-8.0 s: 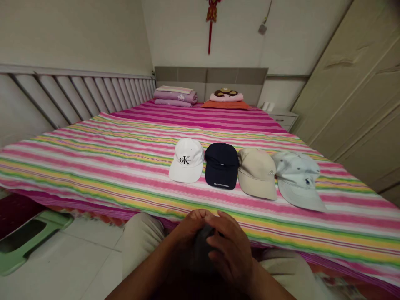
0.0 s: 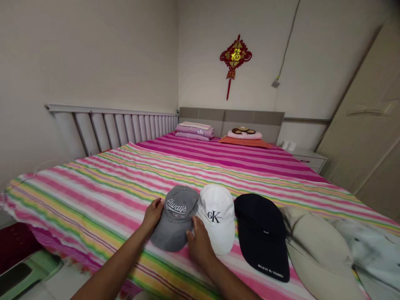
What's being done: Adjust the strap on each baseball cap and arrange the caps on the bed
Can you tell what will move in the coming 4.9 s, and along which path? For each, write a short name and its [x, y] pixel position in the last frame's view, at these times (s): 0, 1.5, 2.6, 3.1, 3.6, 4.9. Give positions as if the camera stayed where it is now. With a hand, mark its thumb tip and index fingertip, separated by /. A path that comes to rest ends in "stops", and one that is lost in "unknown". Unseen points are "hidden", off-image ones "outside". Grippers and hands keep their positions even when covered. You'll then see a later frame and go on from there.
left hand: [166, 202]/[165, 198] [175, 238]/[161, 221] [197, 283]/[194, 267] unknown
right hand: [189, 234]/[188, 218] [230, 249]/[234, 255] outside unknown

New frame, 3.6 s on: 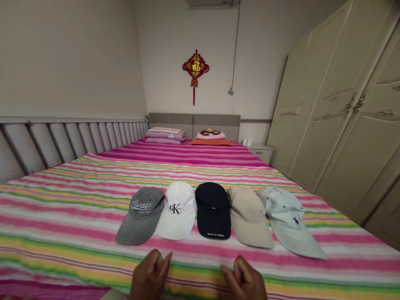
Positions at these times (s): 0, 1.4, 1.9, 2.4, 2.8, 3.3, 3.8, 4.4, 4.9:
gray Always baseball cap: [142, 214] [143, 215] [154, 225] [213, 280] [205, 297] outside outside stops
left hand: [168, 258]/[158, 278] [123, 241]/[119, 240] [139, 254]/[139, 243] unknown
right hand: [229, 261]/[243, 281] [216, 293]/[211, 281] unknown

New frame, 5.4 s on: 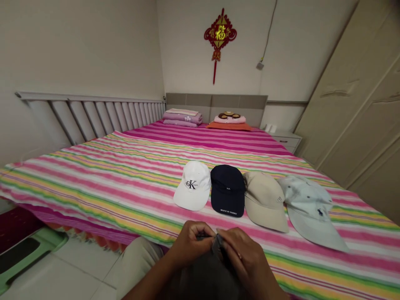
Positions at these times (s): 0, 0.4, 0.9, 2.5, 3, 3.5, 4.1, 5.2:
gray Always baseball cap: [209, 276] [210, 276] [195, 265] [136, 215] stops
white CK baseball cap: [193, 185] [193, 185] [193, 185] [193, 185] [197, 185] [227, 240] [230, 268] [169, 210]
left hand: [216, 240]/[216, 242] [215, 240]/[212, 241] [195, 221]/[195, 225] [171, 182]/[170, 177] [188, 189]/[188, 187] [198, 241]/[200, 233] [195, 239]/[207, 230] [168, 170]/[169, 173]
right hand: [226, 241]/[219, 232] [230, 232]/[231, 235] [232, 228]/[232, 238] [223, 247]/[217, 252] [222, 249]/[218, 256] [253, 230]/[243, 216] [253, 250]/[250, 251] [239, 229]/[234, 231]

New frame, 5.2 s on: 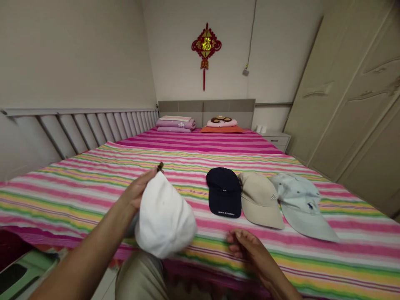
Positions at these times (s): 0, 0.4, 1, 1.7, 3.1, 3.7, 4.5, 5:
white CK baseball cap: [164, 217] [145, 196] stops
navy baseball cap: [224, 192] [224, 192] [223, 188] [216, 249] [220, 278] [197, 221] [147, 193] [144, 195]
beige baseball cap: [260, 198] [260, 198] [260, 198] [260, 198] [260, 198] [260, 198] [259, 198] [237, 199]
left hand: [162, 178]/[163, 180] [158, 158]/[152, 156] [169, 200]/[170, 192] [203, 215]/[205, 212] [209, 231]/[209, 237] [164, 214]/[168, 204] [128, 199]/[129, 197] [168, 208]/[170, 209]
right hand: [235, 230]/[231, 233] [230, 231]/[229, 236] [228, 210]/[233, 212] [246, 243]/[231, 244] [219, 266]/[219, 258] [248, 213]/[244, 207] [269, 219]/[274, 217] [251, 226]/[252, 219]

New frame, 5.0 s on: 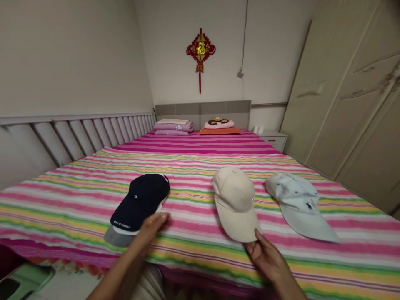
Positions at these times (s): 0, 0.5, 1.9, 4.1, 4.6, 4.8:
beige baseball cap: [236, 202] [215, 260] [208, 250] [139, 203] stops
light blue baseball cap: [301, 204] [301, 204] [301, 204] [224, 254] [218, 287] [215, 290]
left hand: [165, 214]/[167, 215] [194, 216]/[197, 216] [171, 241]/[177, 232] [192, 225]/[195, 217] [206, 246]/[203, 248] [207, 257]/[209, 249]
right hand: [251, 229]/[251, 221] [244, 288]/[238, 281] [246, 216]/[244, 209] unknown

